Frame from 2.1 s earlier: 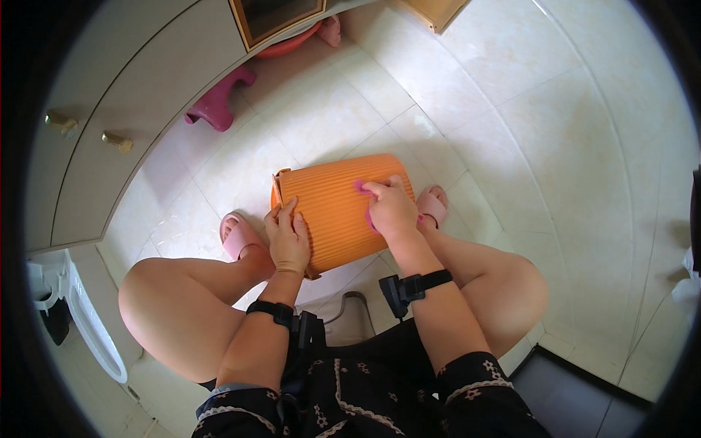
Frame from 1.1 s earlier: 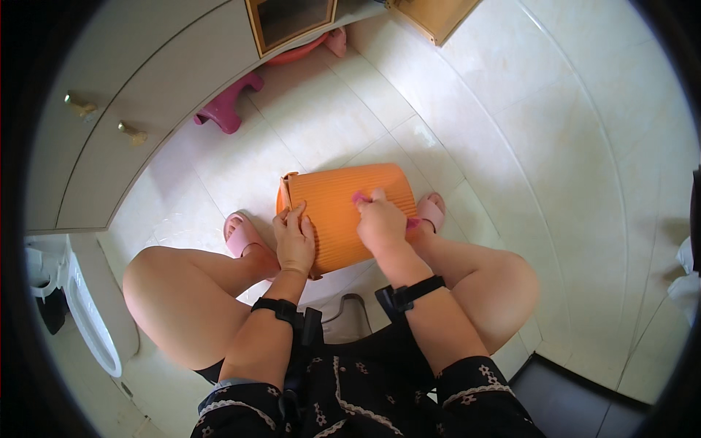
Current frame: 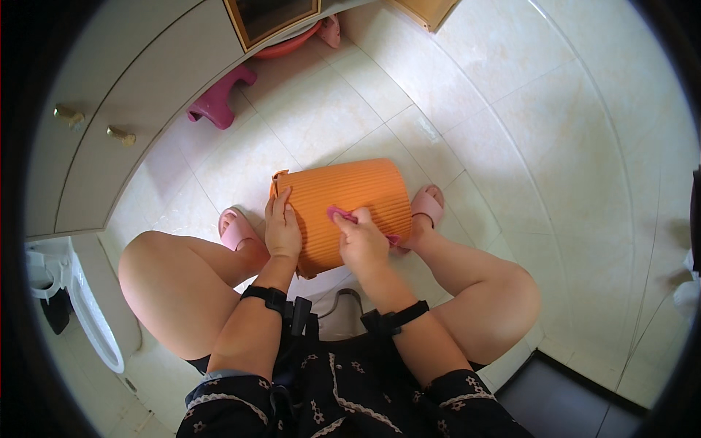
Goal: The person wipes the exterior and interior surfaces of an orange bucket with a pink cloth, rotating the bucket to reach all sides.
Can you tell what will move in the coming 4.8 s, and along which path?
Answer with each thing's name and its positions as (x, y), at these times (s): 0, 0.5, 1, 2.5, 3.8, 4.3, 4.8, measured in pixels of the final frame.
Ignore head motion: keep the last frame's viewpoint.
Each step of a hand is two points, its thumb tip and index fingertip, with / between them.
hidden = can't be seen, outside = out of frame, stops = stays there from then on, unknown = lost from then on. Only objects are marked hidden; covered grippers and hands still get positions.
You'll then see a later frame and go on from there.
pink cloth: (343, 216) (345, 219) (350, 218) (357, 193) (376, 202) (338, 202) (333, 217)
left hand: (287, 204)/(288, 188) (286, 208)/(287, 191) (289, 207)/(290, 191) (293, 220)/(291, 202) (299, 227)/(294, 208) stops
right hand: (345, 232)/(335, 216) (346, 233)/(336, 219) (350, 232)/(340, 218) (361, 206)/(354, 192) (383, 204)/(387, 181) (350, 215)/(349, 194) (317, 226)/(308, 209)

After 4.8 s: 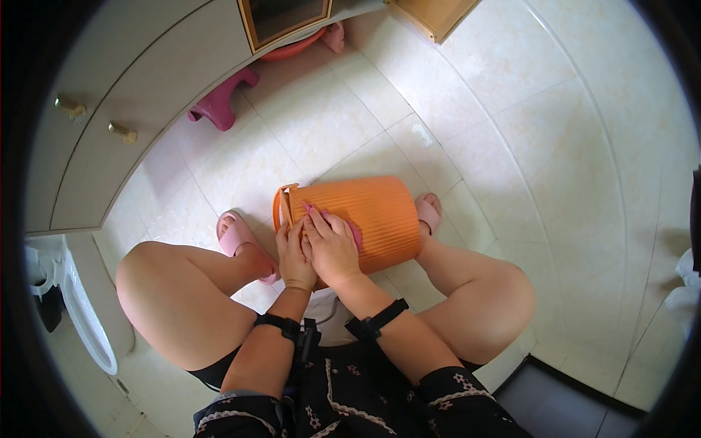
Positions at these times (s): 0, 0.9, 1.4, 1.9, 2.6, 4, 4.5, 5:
pink cloth: (337, 224) (374, 212) (386, 215) (379, 210) (334, 216) (407, 205) (305, 209) (308, 214)
right hand: (322, 234)/(313, 216) (374, 228)/(372, 222) (389, 217)/(386, 210) (384, 215)/(382, 211) (340, 228)/(337, 221) (405, 202)/(408, 195) (314, 221)/(308, 217) (318, 220)/(316, 216)

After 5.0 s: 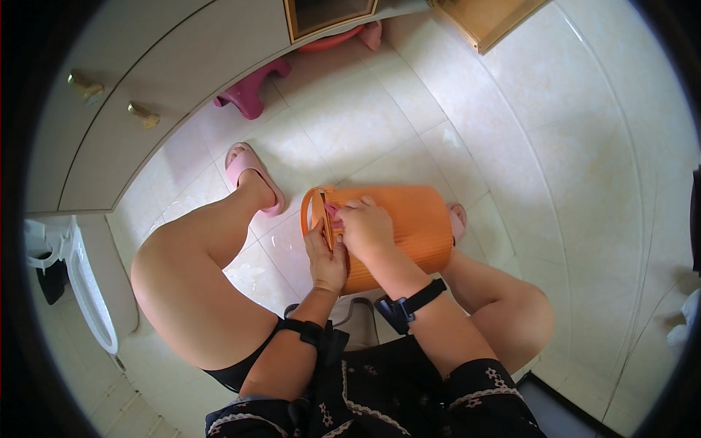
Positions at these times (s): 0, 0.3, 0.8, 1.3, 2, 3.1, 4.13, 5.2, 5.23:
orange ribbed bucket: (381, 234) (382, 233) (381, 234) (381, 234) (381, 233) (372, 190) (375, 185) (371, 179) (368, 177)
pink cloth: (334, 215) (334, 208) (334, 211) (335, 213) (445, 224) (381, 188) (342, 198) (423, 189) (425, 187)
left hand: (340, 237)/(321, 219) (342, 234)/(324, 216) (348, 239)/(323, 218) (351, 241)/(323, 220) (349, 237)/(325, 213) (328, 213)/(310, 181) (324, 208)/(307, 175) (324, 202)/(312, 170) (324, 202)/(312, 169)
right hand: (344, 222)/(342, 217) (342, 218)/(335, 214) (340, 212)/(334, 210) (341, 218)/(337, 212) (447, 206)/(450, 207) (380, 197)/(380, 195) (356, 209)/(354, 202) (424, 191)/(428, 188) (427, 190)/(432, 187)

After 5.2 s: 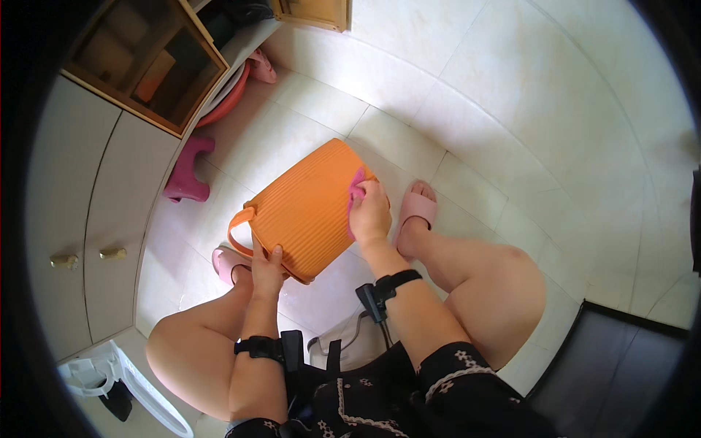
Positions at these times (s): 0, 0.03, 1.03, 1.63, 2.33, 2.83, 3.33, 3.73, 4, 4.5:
orange ribbed bucket: (310, 207) (305, 207) (313, 206) (320, 205) (312, 213) (321, 210) stops
pink cloth: (356, 193) (358, 189) (311, 197) (323, 187) (342, 172) (285, 211) (289, 212) (285, 221) (278, 225) (291, 210)
left hand: (278, 249)/(257, 227) (277, 249)/(255, 227) (280, 253)/(257, 233) (285, 256)/(261, 235) (290, 253)/(263, 231) (296, 252)/(266, 229) (301, 250)/(266, 228) (303, 249)/(268, 228) (303, 249)/(271, 228) (304, 245)/(274, 225)
right hand: (357, 194)/(361, 188) (361, 190)/(365, 185) (309, 207)/(306, 204) (317, 196)/(314, 196) (335, 171)/(332, 172) (291, 220)/(285, 217) (297, 218)/(290, 216) (297, 226)/(287, 224) (287, 229)/(282, 228) (304, 215)/(295, 214)

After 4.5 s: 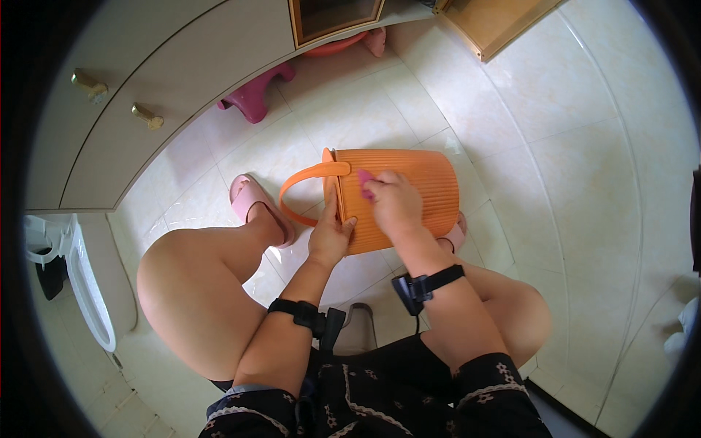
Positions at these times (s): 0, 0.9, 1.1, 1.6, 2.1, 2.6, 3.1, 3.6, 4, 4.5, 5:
pink cloth: (366, 183) (344, 186) (345, 204) (358, 200) (348, 195) (348, 198) (351, 206) (353, 207) stops
right hand: (376, 194)/(368, 188) (349, 187)/(343, 180) (356, 213)/(347, 207) (367, 214)/(361, 203) (352, 218)/(344, 211) (358, 215)/(352, 209) (361, 220)/(353, 212) (365, 220)/(357, 210) (366, 227)/(359, 218) (359, 229)/(354, 220) (362, 227)/(362, 221)

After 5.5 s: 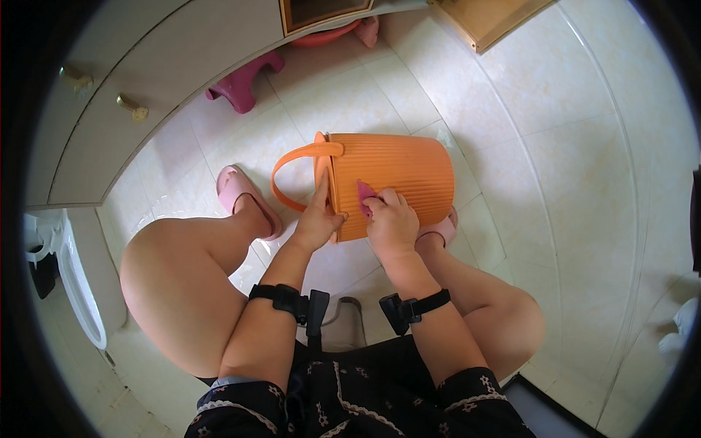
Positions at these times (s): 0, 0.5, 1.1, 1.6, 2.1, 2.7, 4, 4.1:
orange ribbed bucket: (386, 184) (387, 185) (387, 182) (378, 184) (376, 181) (372, 186) (377, 200) (376, 198)
pink cloth: (366, 197) (399, 202) (402, 210) (427, 186) (420, 181) (425, 190) (387, 185) (366, 180)
left hand: (340, 213)/(323, 163) (347, 203)/(325, 170) (342, 193)/(322, 165) (330, 199)/(316, 169) (329, 201)/(317, 171) (323, 203)/(316, 174) stops
right hand: (367, 212)/(367, 207) (403, 215)/(400, 205) (403, 212)/(403, 206) (429, 182)/(430, 179) (417, 184)/(419, 178) (422, 186)/(420, 186) (386, 198)/(383, 193) (366, 194)/(362, 191)

